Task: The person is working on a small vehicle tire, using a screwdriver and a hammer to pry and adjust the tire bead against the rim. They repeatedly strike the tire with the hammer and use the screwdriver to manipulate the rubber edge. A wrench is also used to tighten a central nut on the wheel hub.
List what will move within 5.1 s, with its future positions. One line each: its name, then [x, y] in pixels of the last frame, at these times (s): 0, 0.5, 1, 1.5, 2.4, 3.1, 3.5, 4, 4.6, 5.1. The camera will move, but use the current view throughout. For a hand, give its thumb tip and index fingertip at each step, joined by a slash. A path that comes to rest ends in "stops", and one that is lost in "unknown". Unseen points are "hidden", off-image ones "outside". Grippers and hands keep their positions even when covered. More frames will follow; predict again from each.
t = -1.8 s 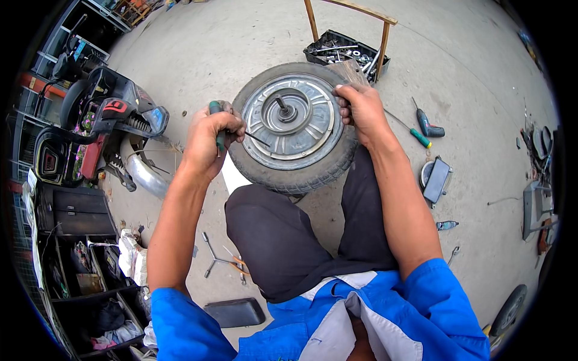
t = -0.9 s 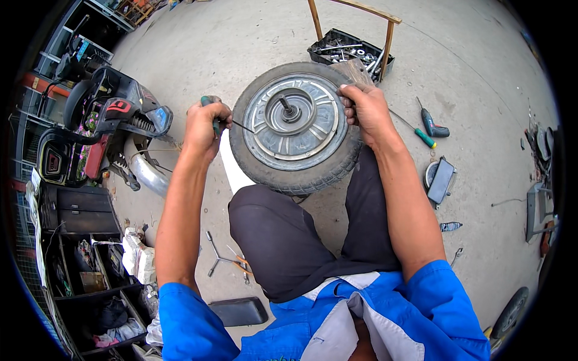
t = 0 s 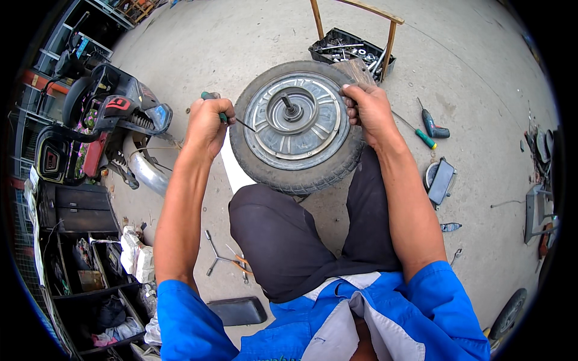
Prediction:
green T-handle hex key: [222, 111] [220, 109] [217, 88] [224, 87] [234, 80] [231, 81] [233, 80] [255, 56] [256, 62] [266, 58]
left hand: [230, 110]/[224, 105] [224, 115]/[220, 105] [218, 77]/[214, 81] [224, 76]/[221, 80] [241, 62]/[233, 66] [235, 69]/[230, 72] [232, 60]/[227, 65] [253, 40]/[249, 44] [252, 42]/[251, 48] [270, 48]/[265, 45]

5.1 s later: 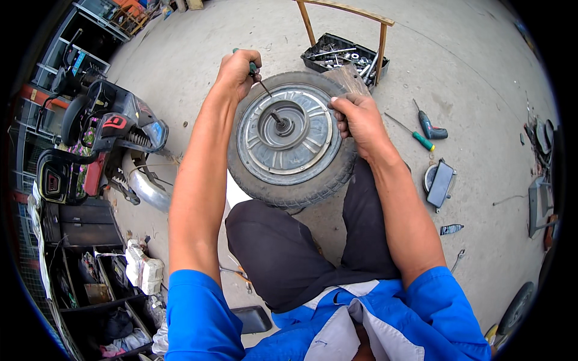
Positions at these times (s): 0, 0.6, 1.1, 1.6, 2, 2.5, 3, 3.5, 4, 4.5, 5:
green T-handle hex key: [255, 72] [236, 65] [186, 118] [213, 134] [222, 134] stops
metal ball-peen hammer: hidden hidden [420, 282] [424, 265] [425, 250] [419, 166] [294, 137] [296, 127] [295, 144] [299, 144] [298, 160]
left hand: [258, 62]/[253, 59] [233, 47]/[230, 51] [197, 117]/[192, 121] [224, 135]/[217, 137] [235, 132]/[220, 134] [237, 133]/[223, 133] stops
right hand: [333, 101]/[331, 110] [337, 92]/[334, 101] [430, 210]/[429, 219] [414, 276]/[419, 277] [420, 273]/[423, 273] [421, 140]/[422, 150] [303, 111]/[316, 129] [304, 101]/[317, 121] [301, 118]/[317, 138] [310, 117]/[325, 139] [307, 131]/[328, 149]

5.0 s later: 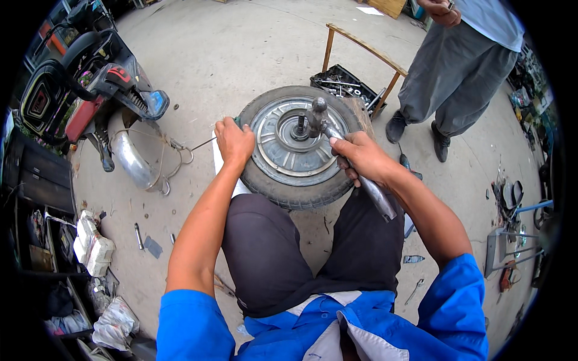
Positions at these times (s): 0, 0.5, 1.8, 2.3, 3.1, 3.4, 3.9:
metal ball-peen hammer: [348, 155] [342, 160] [324, 150] [326, 154] [332, 166] [337, 173] [335, 175]
right hand: [330, 140]/[342, 161] [321, 151]/[335, 171] [306, 134]/[318, 155] [298, 138]/[312, 160] [299, 156]/[310, 168] [302, 169]/[312, 175] [301, 173]/[310, 178]

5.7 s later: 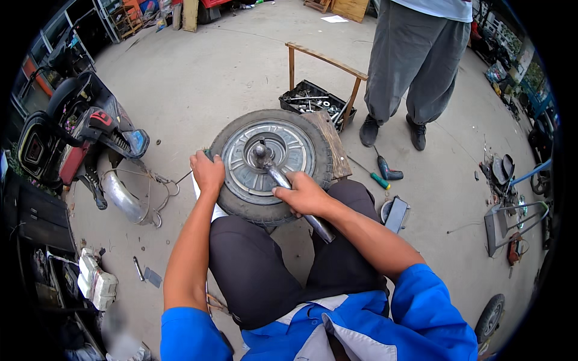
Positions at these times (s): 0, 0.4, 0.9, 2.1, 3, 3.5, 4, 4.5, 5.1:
metal ball-peen hammer: [290, 188] [295, 161] [302, 161] [304, 131] [307, 141] [304, 135] [305, 137] [309, 145] [311, 153]
right hand: [274, 190]/[282, 195] [279, 157]/[290, 169] [284, 154]/[294, 167] [279, 121]/[297, 130] [283, 134]/[304, 143] [279, 131]/[302, 141] [280, 135]/[302, 143] [282, 139]/[305, 145] [287, 148]/[308, 153]

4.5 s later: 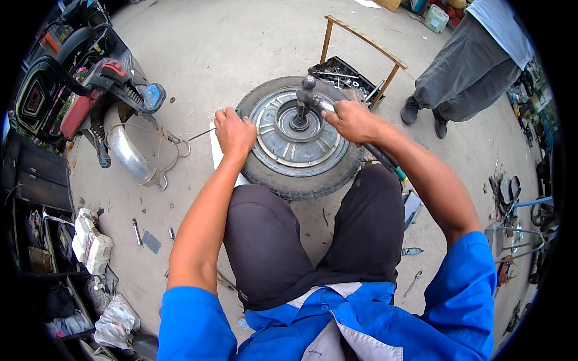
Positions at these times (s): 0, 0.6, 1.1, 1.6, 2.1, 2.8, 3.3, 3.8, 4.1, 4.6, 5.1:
metal ball-peen hammer: [348, 124] [350, 133] [344, 127] [338, 141] [343, 155] [337, 173] [332, 166] [344, 171] [344, 170] [298, 149] [294, 145]
left hand: [244, 119]/[232, 115] [244, 121]/[231, 117] [243, 120]/[230, 116] [244, 119]/[232, 115] [244, 119]/[233, 115] [246, 117]/[233, 114] [245, 118]/[233, 114] [247, 120]/[235, 115] [246, 112]/[234, 110] [237, 107]/[229, 116] [230, 108]/[227, 117]
right hand: [322, 112]/[342, 123] [326, 122]/[345, 132] [317, 118]/[337, 131] [315, 136]/[335, 142] [333, 152]/[343, 159] [321, 176]/[338, 171] [311, 173]/[331, 168] [326, 174]/[344, 169] [327, 172]/[344, 166] [282, 153]/[305, 152] [276, 146]/[299, 151]

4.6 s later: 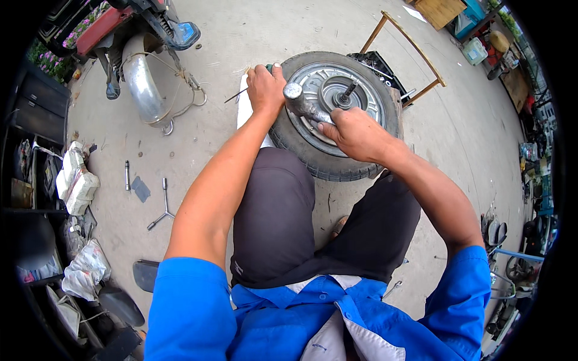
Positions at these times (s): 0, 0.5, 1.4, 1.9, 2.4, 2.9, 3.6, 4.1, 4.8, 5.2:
metal ball-peen hammer: [338, 125] [334, 121] [321, 101] [364, 63] [367, 64] [363, 69] [381, 70] [391, 94] [408, 113] [401, 125]
right hand: [321, 125]/[342, 131] [317, 116]/[336, 129] [306, 89]/[317, 104] [344, 42]/[345, 61] [352, 56]/[362, 72] [350, 61]/[361, 72] [371, 61]/[376, 75] [382, 83]/[386, 96] [400, 102]/[400, 114] [394, 117]/[398, 128]

